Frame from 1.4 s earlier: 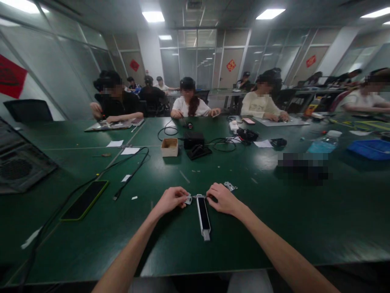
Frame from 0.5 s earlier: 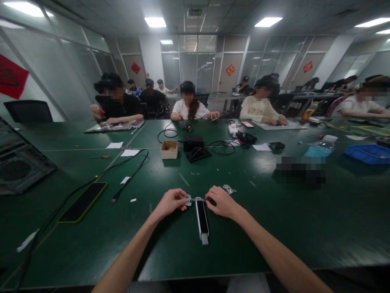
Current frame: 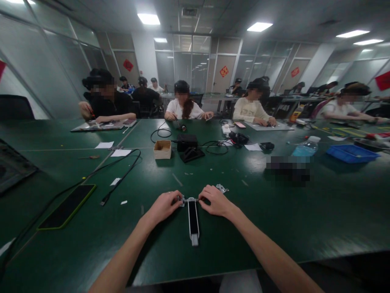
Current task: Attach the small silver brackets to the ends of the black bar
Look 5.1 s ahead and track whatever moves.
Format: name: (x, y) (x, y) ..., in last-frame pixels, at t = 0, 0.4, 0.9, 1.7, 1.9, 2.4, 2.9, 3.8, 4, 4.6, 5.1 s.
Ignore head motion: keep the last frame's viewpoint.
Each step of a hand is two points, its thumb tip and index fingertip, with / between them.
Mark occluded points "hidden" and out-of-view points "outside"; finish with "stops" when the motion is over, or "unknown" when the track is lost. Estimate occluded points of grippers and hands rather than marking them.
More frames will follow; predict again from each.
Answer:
small silver bracket: (222, 189) (222, 189) (216, 182) (197, 193) (197, 194) (197, 196) (200, 200) stops
right hand: (201, 202)/(200, 201) (225, 183)/(224, 184) (216, 187)/(218, 188) (199, 200)/(195, 197) (197, 200)/(195, 198) (200, 201)/(197, 199) (203, 198)/(202, 196) (207, 194)/(206, 194) (200, 200)/(197, 200) stops

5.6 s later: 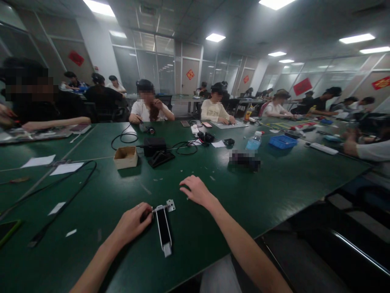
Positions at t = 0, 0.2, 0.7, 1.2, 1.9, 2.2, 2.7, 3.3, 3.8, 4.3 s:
tiny silver fastener: (197, 190) (197, 190) (193, 188) (184, 194) (165, 205) (155, 211) hidden hidden hidden hidden
right hand: (182, 190)/(181, 186) (198, 185)/(198, 183) (193, 188)/(191, 189) (195, 192)/(189, 192) (155, 214)/(156, 213) (156, 214)/(157, 212) (159, 214)/(157, 213) (158, 212)/(158, 213) (172, 203)/(169, 202) (169, 209)/(167, 211)

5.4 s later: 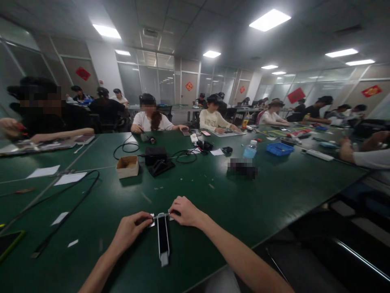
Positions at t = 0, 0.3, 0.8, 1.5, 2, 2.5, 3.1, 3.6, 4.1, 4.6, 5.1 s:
right hand: (170, 216)/(170, 214) (171, 216)/(171, 215) (173, 219)/(174, 213) (186, 211)/(186, 208) (175, 210)/(175, 210) (170, 218)/(169, 215) stops

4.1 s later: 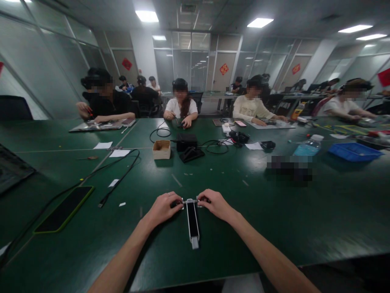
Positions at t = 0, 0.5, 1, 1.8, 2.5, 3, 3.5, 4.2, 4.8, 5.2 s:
left hand: (181, 205)/(183, 204) (181, 204)/(183, 203) (181, 203)/(182, 203) (181, 203)/(181, 204) (181, 204)/(181, 205) (180, 205)/(180, 206) (180, 205)/(180, 206) (180, 205)/(181, 204) (183, 201)/(185, 196) (180, 199)/(183, 197)
right hand: (199, 203)/(198, 201) (198, 203)/(198, 200) (198, 202)/(197, 198) (198, 201)/(197, 198) (198, 202)/(197, 200) (200, 202)/(198, 201) (199, 203)/(198, 200) (211, 173)/(211, 168) (190, 193)/(188, 197) (191, 193)/(190, 196)

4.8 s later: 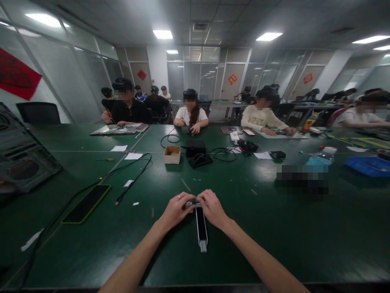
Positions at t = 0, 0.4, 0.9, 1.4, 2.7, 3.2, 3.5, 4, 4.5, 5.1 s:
right hand: (200, 196)/(199, 201) (202, 197)/(200, 200) (206, 206)/(207, 203) stops

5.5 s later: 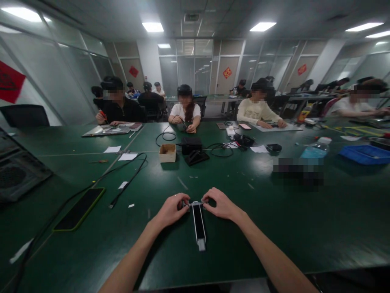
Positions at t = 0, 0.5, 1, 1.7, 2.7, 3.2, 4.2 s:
black bar with silver frame: (199, 224) (196, 223) (239, 183) (246, 166) (246, 164) (249, 164) (251, 164)
small silver bracket: (186, 205) (184, 206) (228, 179) (241, 164) (239, 161) (243, 163) (244, 163)
left hand: (188, 206)/(190, 201) (182, 198)/(184, 196) (184, 198)/(185, 196) (184, 198)/(185, 196) stops
right hand: (205, 203)/(204, 202) (190, 218)/(193, 202) (237, 184)/(239, 179) (245, 167)/(241, 162) (248, 167)/(241, 161) (249, 167)/(242, 160) (247, 165)/(247, 156)

